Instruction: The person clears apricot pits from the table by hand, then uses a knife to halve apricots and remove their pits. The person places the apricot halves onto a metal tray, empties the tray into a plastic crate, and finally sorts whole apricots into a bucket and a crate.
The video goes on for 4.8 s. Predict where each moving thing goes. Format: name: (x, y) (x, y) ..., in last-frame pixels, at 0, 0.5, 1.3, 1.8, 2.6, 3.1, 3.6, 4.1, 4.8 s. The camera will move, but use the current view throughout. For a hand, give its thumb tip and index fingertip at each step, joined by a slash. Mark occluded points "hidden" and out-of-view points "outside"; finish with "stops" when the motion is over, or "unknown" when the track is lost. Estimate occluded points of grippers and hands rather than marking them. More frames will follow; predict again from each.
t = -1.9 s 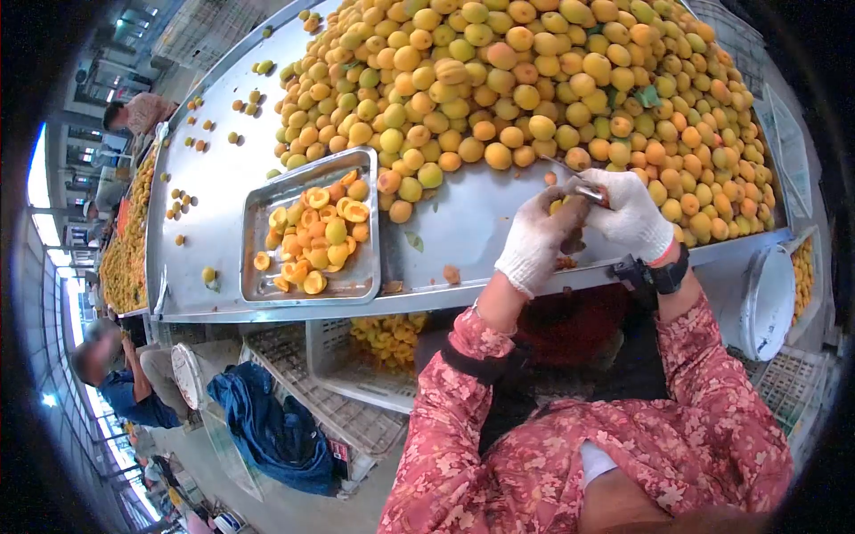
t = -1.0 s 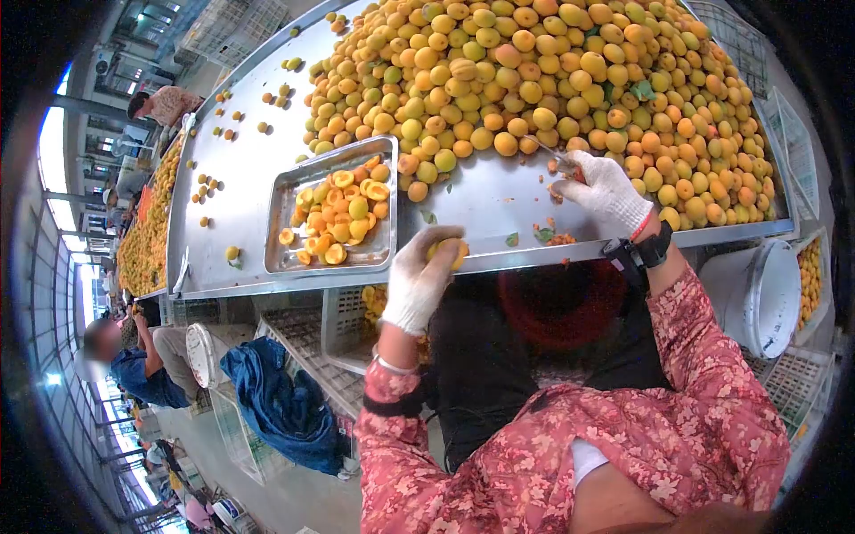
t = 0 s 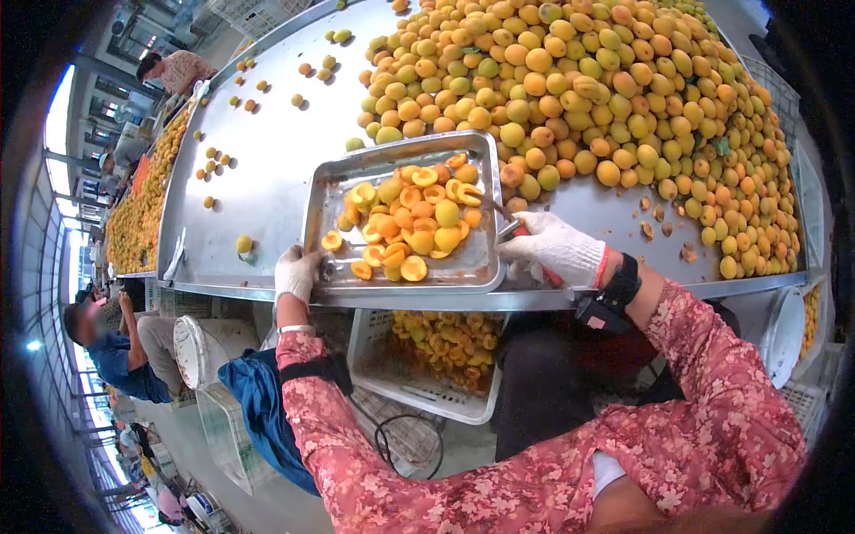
rectangular metal tray: (403, 215) (367, 323) (387, 436) (404, 442) (348, 423) (403, 262) (405, 233) (402, 228) (517, 235)
red-handled curved knife: (513, 231) (504, 306) (489, 443) (498, 451) (497, 392) (529, 253) (514, 235) (505, 248) (759, 274)
batch of apricot halves: (407, 219) (356, 296) (425, 381) (456, 335) stops
left hand: (317, 251)/(311, 253) (240, 373)/(239, 366) (266, 403)/(263, 407) (267, 394)/(264, 395) (190, 482)/(201, 480) (255, 296)/(260, 295) (279, 259)/(281, 258) (307, 266)/(289, 257) (551, 276)/(536, 257)
right hand: (504, 250)/(505, 247) (502, 337)/(494, 314) (475, 450)/(482, 451) (486, 467)/(495, 465) (493, 423)/(480, 400) (509, 283)/(520, 268) (494, 261)/(504, 247) (489, 267)/(488, 249) (760, 260)/(749, 253)

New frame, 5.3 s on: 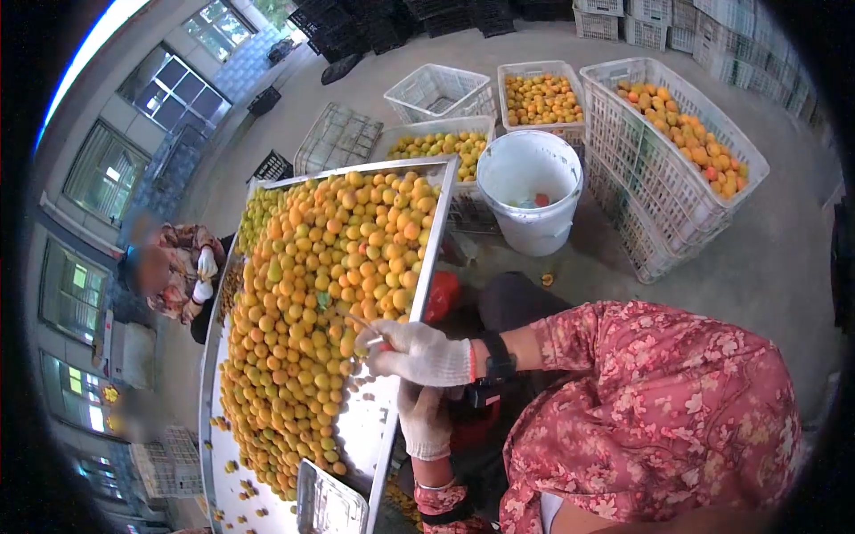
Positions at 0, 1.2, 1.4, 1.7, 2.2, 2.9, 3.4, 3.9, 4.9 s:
red-handled curved knife: (379, 344) hidden hidden hidden hidden hidden hidden (404, 324) (355, 484)
handful of whole apricots: hidden (484, 158) (484, 158) (484, 158) (479, 153) (470, 157) (469, 167) (456, 147) (349, 439)
left hand: (440, 381)/(425, 359) (420, 291)/(397, 289) (419, 288)/(398, 288) (416, 290)/(398, 290) (415, 294)/(398, 296) (410, 300)/(398, 303) (409, 304)/(399, 309) (409, 325)/(398, 329) (379, 493)/(390, 489)
right hand: (371, 366)/(362, 349) (472, 128)/(473, 125) (471, 144)/(474, 136) (477, 160)/(478, 149) (479, 160)/(478, 150) (476, 165)/(466, 158) (478, 170)/(465, 165) (460, 152)/(449, 141) (365, 448)/(338, 435)

